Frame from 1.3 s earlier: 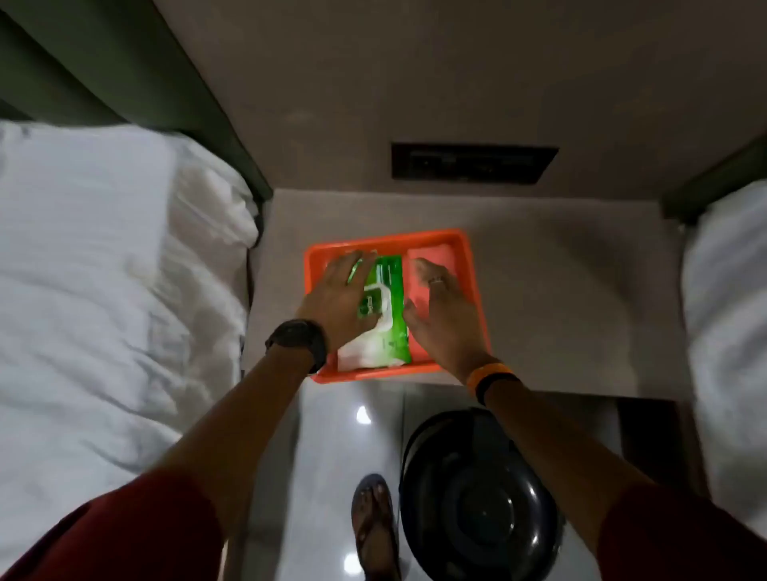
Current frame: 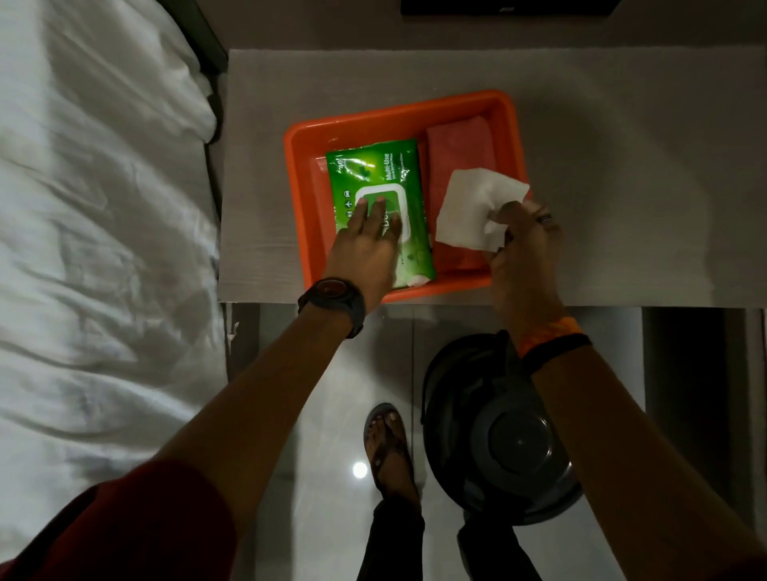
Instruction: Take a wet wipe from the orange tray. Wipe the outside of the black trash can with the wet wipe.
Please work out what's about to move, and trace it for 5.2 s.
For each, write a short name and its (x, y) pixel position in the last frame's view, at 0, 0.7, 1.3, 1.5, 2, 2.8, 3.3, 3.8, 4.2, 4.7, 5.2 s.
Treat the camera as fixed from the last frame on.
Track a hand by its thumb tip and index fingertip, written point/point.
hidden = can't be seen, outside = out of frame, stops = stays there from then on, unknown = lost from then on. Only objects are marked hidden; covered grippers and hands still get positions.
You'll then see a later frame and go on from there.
white wet wipe: (477, 208) (665, 398) (607, 415) (550, 433) (476, 391) (513, 407) (522, 426) (528, 414) (543, 378) (552, 418) (557, 400)
black pedal trash can: (503, 429) (518, 433) (479, 431) (465, 426) (427, 418) (447, 432) (460, 420) (465, 411) (461, 426) (469, 450) (469, 415)
left hand: (386, 250)/(390, 211) (593, 391)/(595, 376) (574, 456)/(547, 437) (534, 433)/(511, 420) (432, 414)/(420, 408) (459, 428)/(449, 421) (486, 381)/(478, 385) (485, 347)/(479, 356) (556, 453)/(531, 448) (539, 396)/(510, 414) (517, 321)/(503, 344)
right hand: (493, 215)/(491, 204) (665, 396)/(671, 378) (608, 430)/(601, 407) (538, 456)/(533, 417) (460, 422)/(453, 387) (497, 429)/(490, 395) (515, 456)/(500, 417) (524, 435)/(518, 398) (547, 381)/(538, 364) (566, 420)/(545, 405) (558, 419)/(547, 396)

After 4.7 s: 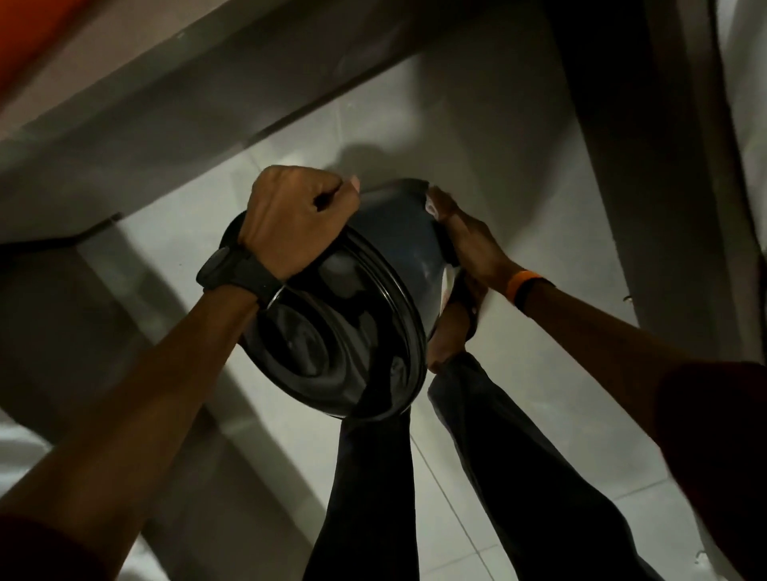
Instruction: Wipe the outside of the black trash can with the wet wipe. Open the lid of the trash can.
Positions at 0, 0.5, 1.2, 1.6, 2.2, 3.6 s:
white wet wipe: (431, 204) (429, 177) (428, 186) (411, 214) (407, 229) hidden
black pedal trash can: (350, 294) (333, 253) (326, 277) (330, 294) (330, 269) (337, 233)
left hand: (351, 171)/(316, 220) (256, 65)/(260, 118) (316, 188)/(280, 229) (281, 212)/(299, 236) (289, 142)/(269, 182) (426, 335)/(432, 250)
right hand: (435, 194)/(428, 193) (431, 199)/(424, 179) (426, 205)/(417, 180) (403, 231)/(398, 199) (410, 253)/(394, 217) (453, 299)/(448, 278)

